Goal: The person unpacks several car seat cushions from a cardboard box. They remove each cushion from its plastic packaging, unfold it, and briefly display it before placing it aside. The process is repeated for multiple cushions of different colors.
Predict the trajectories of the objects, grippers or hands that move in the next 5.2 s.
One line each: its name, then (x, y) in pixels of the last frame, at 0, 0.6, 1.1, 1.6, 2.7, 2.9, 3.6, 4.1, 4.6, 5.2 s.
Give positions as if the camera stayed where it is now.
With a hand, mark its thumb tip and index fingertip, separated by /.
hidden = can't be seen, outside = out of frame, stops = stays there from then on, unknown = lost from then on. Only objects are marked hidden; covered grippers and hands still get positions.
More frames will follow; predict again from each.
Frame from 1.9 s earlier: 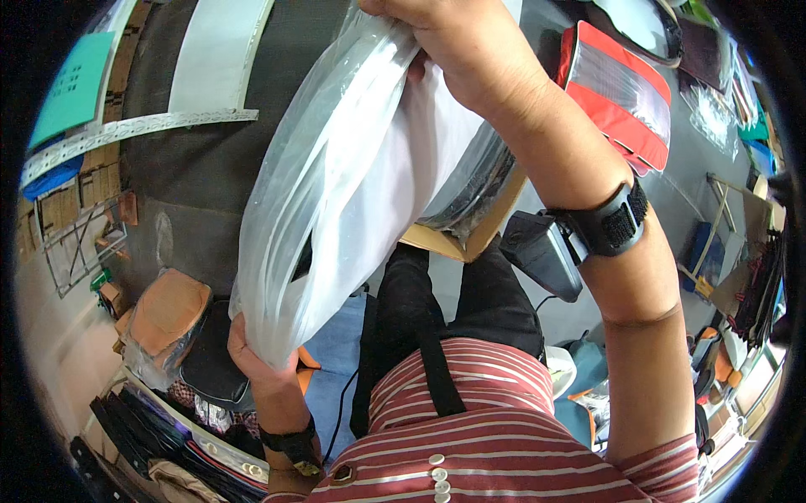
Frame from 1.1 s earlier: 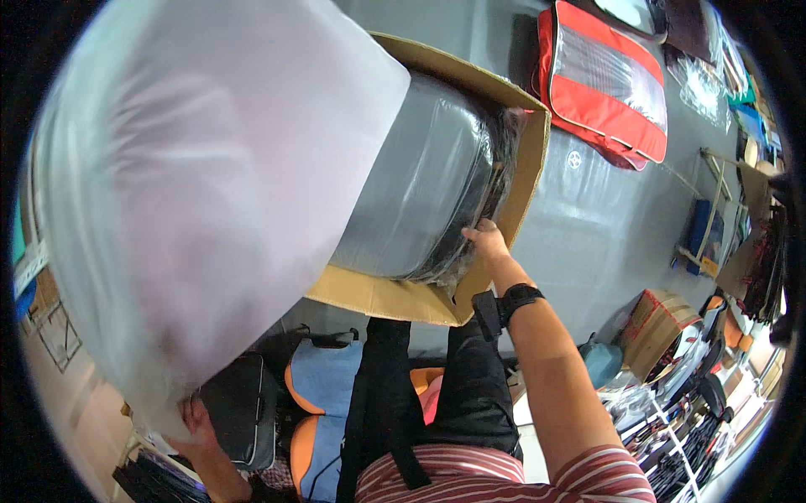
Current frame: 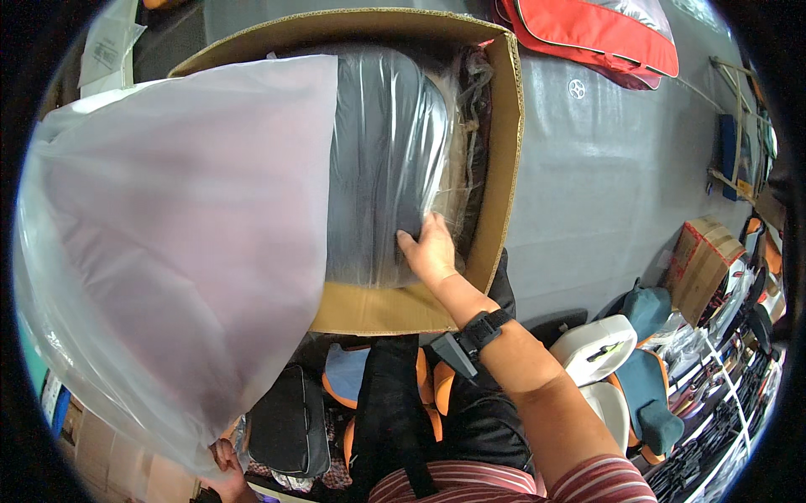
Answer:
gray cushion in clear plastic bag: (368, 166) (374, 167) (401, 206) (650, 310) (665, 341) (667, 329) (658, 218) (637, 230) (634, 241) (634, 241)
gray cushion in printed frosted bag: hidden hidden hidden (233, 227) (291, 220) (305, 219) (302, 223) (294, 236) (312, 230) (377, 222)
stack of bagged black and maroon cushions: (189, 239) (186, 245) (130, 317) (194, 314) (436, 243) (470, 238) (490, 226) (480, 238) (493, 238) (541, 205)
left hand: (185, 446)/(194, 437) (187, 445)/(197, 439) (166, 488)/(173, 478) (204, 477)/(212, 467) (329, 394)/(342, 382) (360, 397)/(376, 385) (381, 385)/(394, 381) (397, 377)/(409, 373) (428, 367)/(427, 357) (467, 402)/(474, 400)
right hand: (405, 232)/(421, 209) (401, 245)/(411, 237) (358, 344)/(368, 327) unknown

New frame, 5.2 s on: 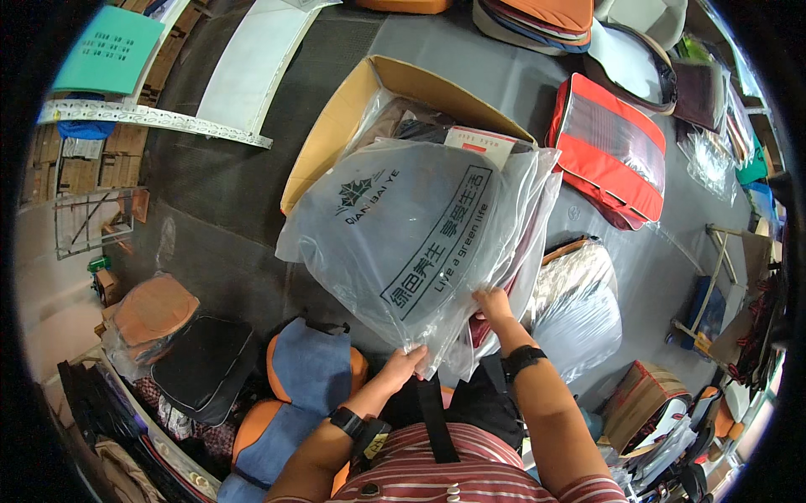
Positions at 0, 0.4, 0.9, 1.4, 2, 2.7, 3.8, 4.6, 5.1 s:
gray cushion in printed frosted bag: (403, 233) (418, 244) (416, 256) (418, 297) (611, 343) (581, 316) (581, 316) hidden hidden
stack of bagged black and maroon cushions: (519, 233) (494, 191) (501, 187) (512, 197) (512, 197) (437, 222) (440, 233) (567, 294) (631, 317)
left hand: (424, 348)/(428, 354) (383, 328)/(412, 342) (353, 308)/(369, 311) (392, 372)/(390, 343) (618, 430)/(607, 424) (422, 315)/(411, 310) (470, 362)/(470, 358) (446, 331)/(463, 335) (549, 368)/(545, 357)
right hand: (470, 293)/(472, 296) (485, 321)/(483, 329) (457, 352)/(455, 363) (536, 355)/(528, 354) (708, 422)/(706, 400) (570, 386)/(562, 386) (480, 314)/(473, 320) (637, 413)/(642, 396) (634, 445)/(631, 447)

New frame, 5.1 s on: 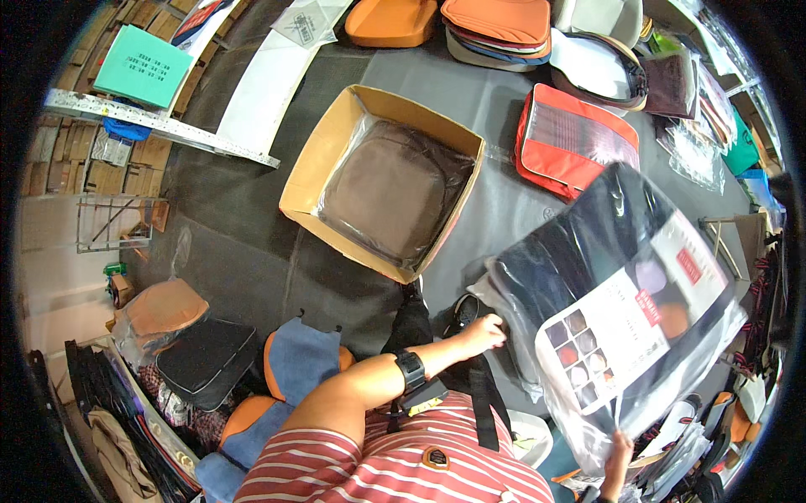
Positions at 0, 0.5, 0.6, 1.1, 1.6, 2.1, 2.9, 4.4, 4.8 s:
stack of bagged black and maroon cushions: (611, 308) (578, 308) stops
brown cushion set in plastic bag: (390, 191) (390, 191) (390, 191) (390, 191) (387, 196) (388, 217) (429, 280) (374, 262) (371, 295)
left hand: (500, 336)/(498, 328) (379, 312)/(375, 311) (368, 302)/(364, 301) (307, 230)/(305, 229) (307, 230)/(304, 227) (300, 227)/(314, 232) (353, 284)/(349, 280) (225, 214)/(226, 217) (273, 252)/(271, 249)
right hand: (618, 435)/(615, 438) (506, 314)/(504, 318) (470, 279)/(469, 281) (415, 243)/(427, 255) (413, 234)/(420, 244) (398, 241)/(407, 238) (519, 357)/(521, 355) (485, 353)/(482, 343) (360, 350)/(378, 372)

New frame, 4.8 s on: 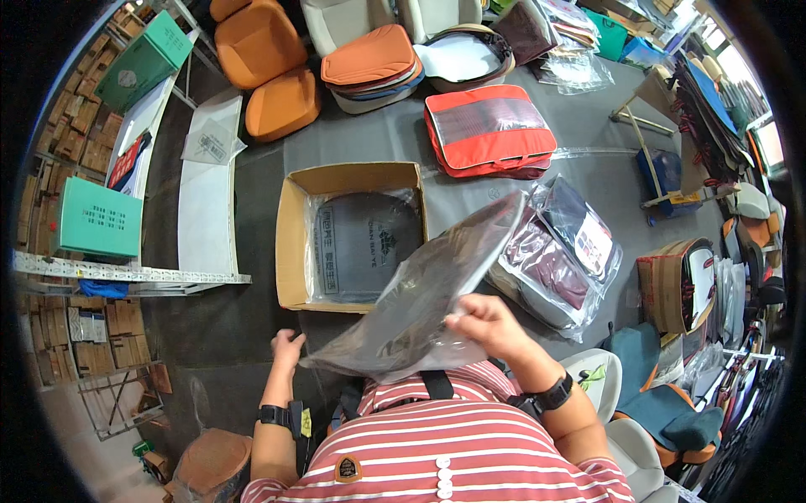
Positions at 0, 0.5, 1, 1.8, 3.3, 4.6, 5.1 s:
brown cushion set in plastic bag: (422, 296) (425, 253) (406, 245) (438, 297) (442, 292) (405, 308) (401, 312)
left hand: (305, 336)/(301, 335) (426, 296)/(409, 280) (364, 339)/(365, 313) (321, 338)/(323, 313) (383, 347)/(377, 344) (310, 357)/(316, 358) (312, 367)/(316, 368)
right hand: (447, 320)/(469, 329) (384, 377)/(395, 375) (548, 204)/(558, 164) (574, 261)/(566, 255) (387, 356)/(388, 338) (470, 315)/(463, 297) (462, 331)/(450, 314)

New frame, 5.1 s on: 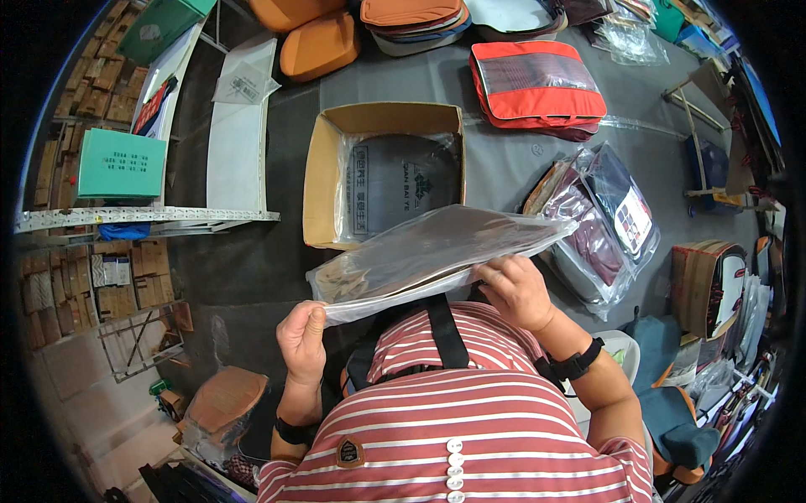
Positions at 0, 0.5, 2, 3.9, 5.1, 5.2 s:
brown cushion set in plastic bag: (428, 258) (425, 259) (406, 277) (448, 274) (421, 260) (415, 255)
left hand: (321, 309)/(326, 310) (308, 315)/(317, 316) (378, 273)/(373, 270) (413, 295)/(417, 284) (389, 251)/(374, 251) (365, 245)/(354, 236)
right hand: (490, 287)/(480, 266) (492, 273)/(499, 268) (462, 271)/(434, 250) (489, 316)/(486, 311) (502, 317)/(493, 306) (510, 311)/(501, 301)

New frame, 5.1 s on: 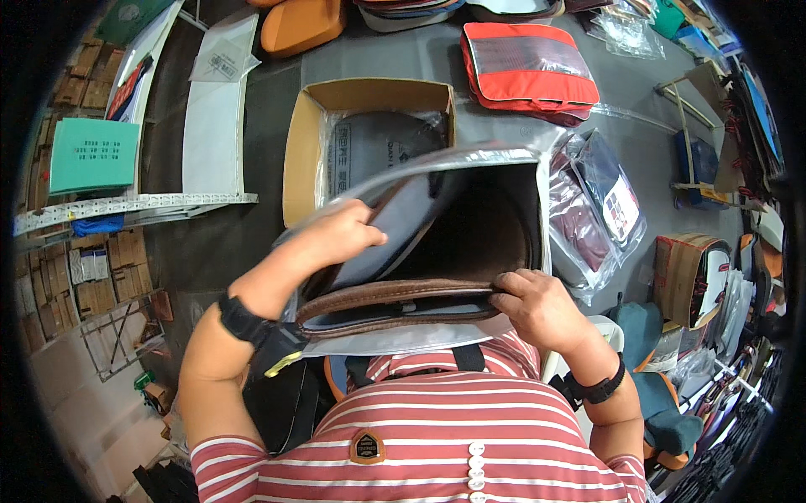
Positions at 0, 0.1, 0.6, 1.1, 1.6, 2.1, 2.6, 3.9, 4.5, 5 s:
brown cushion set in plastic bag: (422, 251) (418, 247) (406, 258) (442, 273) (423, 261) (453, 262) (436, 260) (461, 255) (486, 262) (631, 241)
left hand: (386, 240)/(367, 240) (361, 235)/(346, 224) (322, 220)/(310, 216) (413, 265)/(393, 274) (337, 242)/(353, 235) (406, 308)/(427, 307) (356, 246)/(368, 231) (320, 325)/(326, 305) (315, 308)/(321, 294) (487, 183)/(500, 174)
right hand: (508, 314)/(500, 302) (519, 308)/(510, 298) (529, 344)/(520, 324) (497, 308)/(494, 299) (513, 315)/(499, 309) (494, 297)/(489, 292) (499, 320)/(490, 312) (537, 243)/(554, 210) (590, 268)/(589, 265) (736, 302)/(736, 301)

